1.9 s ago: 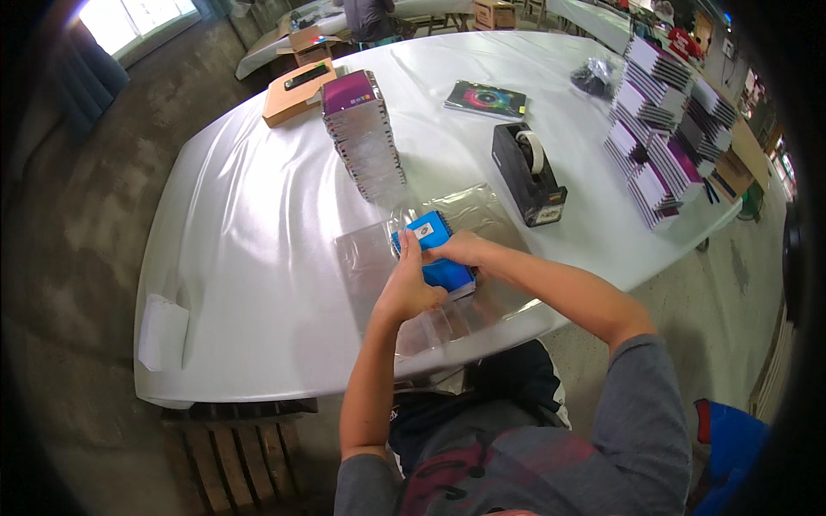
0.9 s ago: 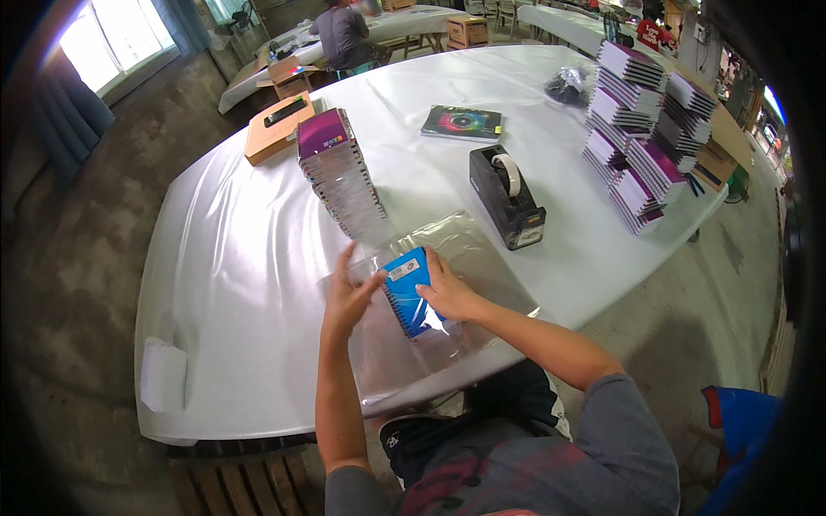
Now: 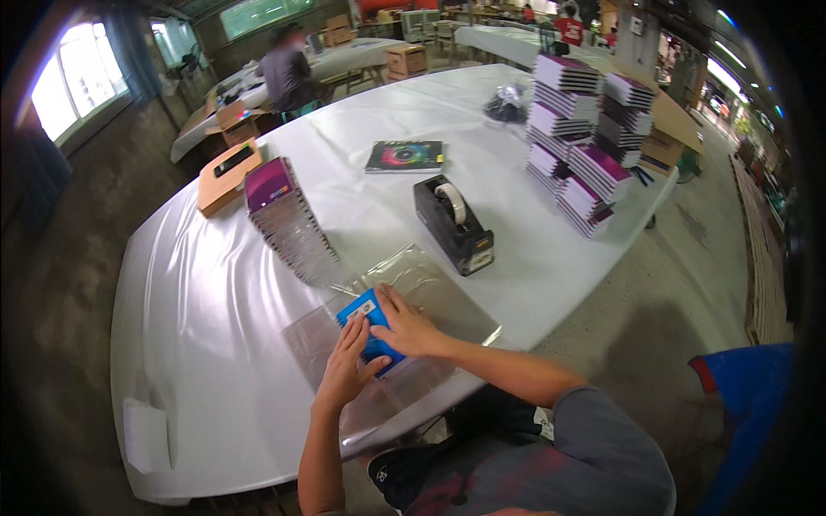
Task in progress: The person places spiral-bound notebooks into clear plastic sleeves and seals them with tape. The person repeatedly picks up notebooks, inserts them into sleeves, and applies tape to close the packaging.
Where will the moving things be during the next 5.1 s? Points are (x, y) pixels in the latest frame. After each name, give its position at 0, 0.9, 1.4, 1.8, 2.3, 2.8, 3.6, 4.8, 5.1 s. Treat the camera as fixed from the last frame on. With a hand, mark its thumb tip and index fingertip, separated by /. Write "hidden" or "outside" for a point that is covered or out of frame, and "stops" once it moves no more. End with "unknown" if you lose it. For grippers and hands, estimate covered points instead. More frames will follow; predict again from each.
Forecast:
clear plastic wrapping sheet: (390, 335) (390, 335) (409, 331) (406, 324) (408, 325) (406, 325) (379, 336) (386, 335) (386, 332)
right hand: (374, 331)/(382, 289) (457, 334)/(468, 298) (461, 303)/(467, 288) (459, 294)/(465, 285) (459, 292)/(468, 288) (452, 305)/(460, 294) (400, 354)/(379, 315) (400, 338)/(394, 329) (395, 338)/(390, 331)

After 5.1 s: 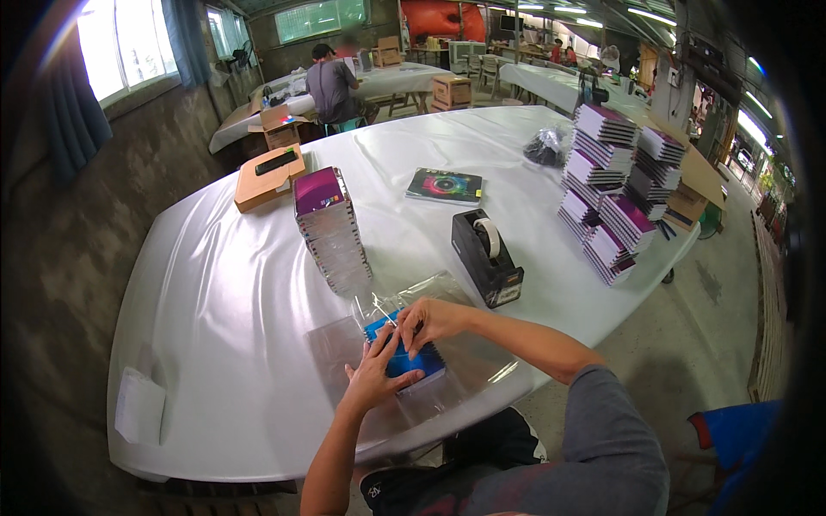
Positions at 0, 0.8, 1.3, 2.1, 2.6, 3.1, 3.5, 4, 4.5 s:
piece of clear tape: hidden hidden hidden hidden hidden hidden (503, 263) (494, 294) (374, 327)
left hand: (424, 379)/(397, 333) (428, 376)/(393, 330) (393, 355)/(386, 340) (398, 366)/(384, 334) (398, 366)/(385, 333) (398, 367)/(385, 332) (393, 367)/(380, 333) (393, 367)/(381, 333) (399, 365)/(382, 328)
right hand: (414, 358)/(410, 350) (408, 366)/(386, 353) (406, 365)/(343, 318) (437, 402)/(413, 383) (521, 280)/(531, 265) (500, 261)/(501, 268) (512, 267)/(506, 267) (497, 299)/(494, 281) (382, 351)/(363, 295)

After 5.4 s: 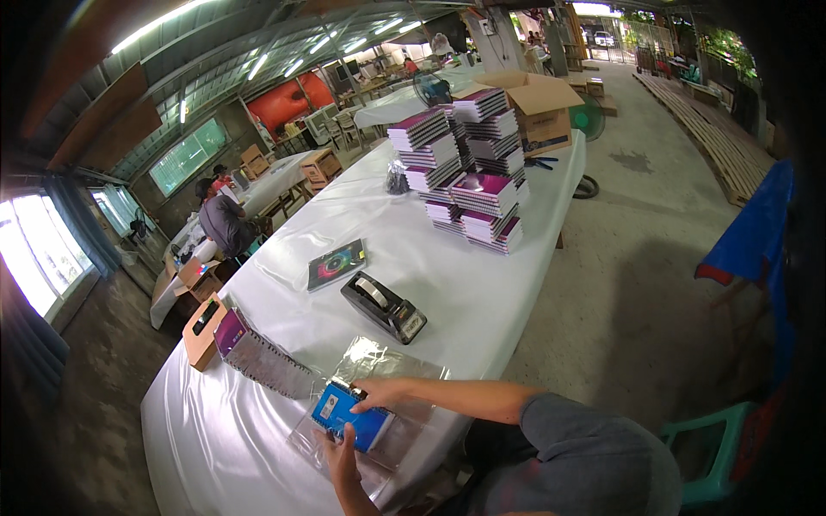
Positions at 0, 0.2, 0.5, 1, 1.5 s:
left hand: (349, 426)/(313, 424) (354, 431)/(296, 429) (377, 431)/(315, 432) (381, 439)/(329, 445) (361, 442)/(351, 427)
right hand: (354, 415)/(348, 389) (364, 430)/(337, 388) (373, 445)/(346, 398) (378, 442)/(353, 393) (378, 424)/(357, 388)

